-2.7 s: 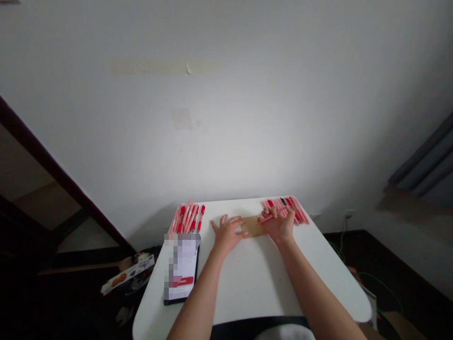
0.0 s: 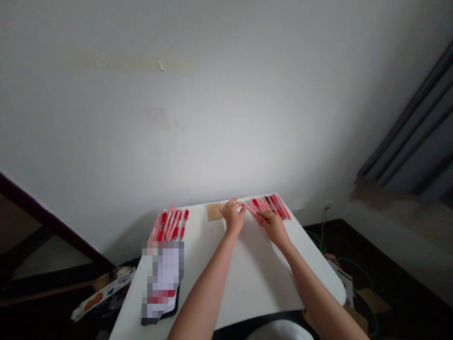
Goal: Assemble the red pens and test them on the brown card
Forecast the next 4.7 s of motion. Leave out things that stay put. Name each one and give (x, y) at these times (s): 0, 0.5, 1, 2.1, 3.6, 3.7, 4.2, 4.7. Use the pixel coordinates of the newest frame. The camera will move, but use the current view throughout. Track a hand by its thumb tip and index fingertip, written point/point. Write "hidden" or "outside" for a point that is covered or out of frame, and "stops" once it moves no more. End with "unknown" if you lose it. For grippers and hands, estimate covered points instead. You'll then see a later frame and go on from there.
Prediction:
left hand: (245, 206)/(245, 206) (252, 199)/(252, 199) (264, 194)/(263, 197) (276, 204)/(275, 201) (235, 210)/(235, 207) (231, 213)/(231, 210) (221, 221)/(223, 218) (209, 223)/(210, 221)
right hand: (259, 216)/(254, 213) (273, 217)/(268, 211) (275, 212)/(273, 206) (284, 211)/(282, 213) (256, 213)/(254, 212) (249, 215)/(247, 213) (236, 225)/(232, 222) (234, 224)/(230, 222)

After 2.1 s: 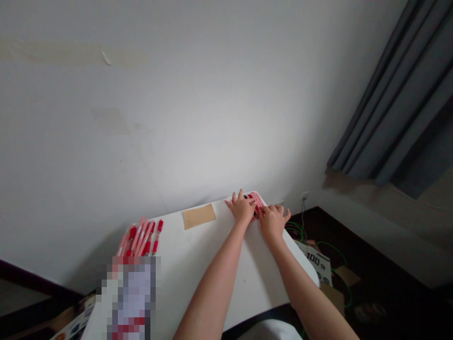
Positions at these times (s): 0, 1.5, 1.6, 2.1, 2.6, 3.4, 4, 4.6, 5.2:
clear pen with red grip: (157, 238) (157, 238) (157, 238) (157, 238) (157, 238) (161, 234) (166, 225) (199, 228) (205, 230)
red pen cap: (160, 226) (160, 226) (160, 226) (160, 226) (160, 226) (165, 227) (171, 218) (206, 222) (213, 227)
left hand: (255, 203)/(254, 200) (213, 215)/(214, 212) (209, 219)/(209, 216) (198, 230)/(200, 226) (185, 233)/(186, 231) (161, 236)/(165, 234) (165, 229)/(172, 220) (197, 232)/(202, 221) (201, 235)/(203, 222)
right hand: (262, 209)/(261, 212) (234, 216)/(233, 215) (228, 219)/(226, 217) (214, 231)/(210, 228) (212, 230)/(208, 229) (199, 232)/(194, 231) (204, 229)/(199, 228) (216, 227)/(209, 219) (215, 227)/(211, 225)

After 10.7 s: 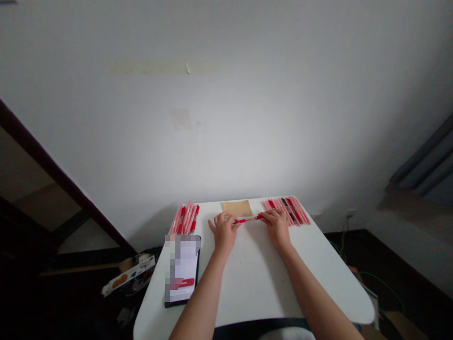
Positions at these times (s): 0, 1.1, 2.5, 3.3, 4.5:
clear pen with red grip: (244, 220) (240, 219) (229, 217) (230, 221) (231, 215)
left hand: (238, 225)/(237, 221) (234, 221)/(234, 221) (225, 221)/(224, 222) (230, 225)/(225, 223) (239, 228)/(240, 224)
right hand: (263, 214)/(258, 215) (267, 212)/(262, 213) (271, 212)/(267, 211) (269, 212)/(265, 212) (256, 220)/(252, 218)

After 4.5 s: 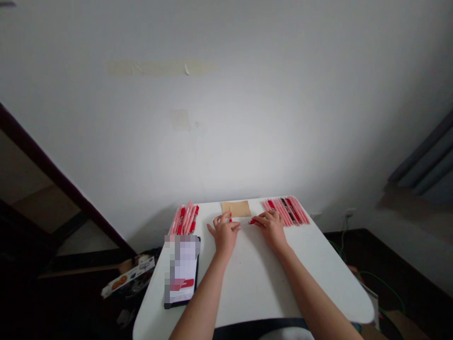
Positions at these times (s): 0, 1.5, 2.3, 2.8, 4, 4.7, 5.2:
small red pen part: hidden (241, 226) (237, 221) (235, 220) (236, 219) (243, 224) (244, 224)

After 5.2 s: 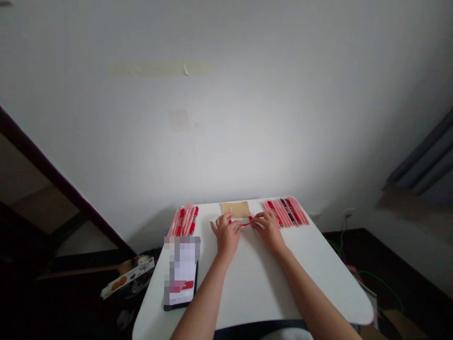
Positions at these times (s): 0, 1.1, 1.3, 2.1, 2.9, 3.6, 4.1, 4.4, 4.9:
left hand: (242, 228)/(243, 225) (241, 229)/(238, 230) (241, 230)/(238, 230) (244, 229)/(244, 225) (245, 228)/(246, 227) (244, 228)/(244, 227) (245, 228)/(244, 227) (242, 224)/(240, 220) (232, 225)/(230, 218)

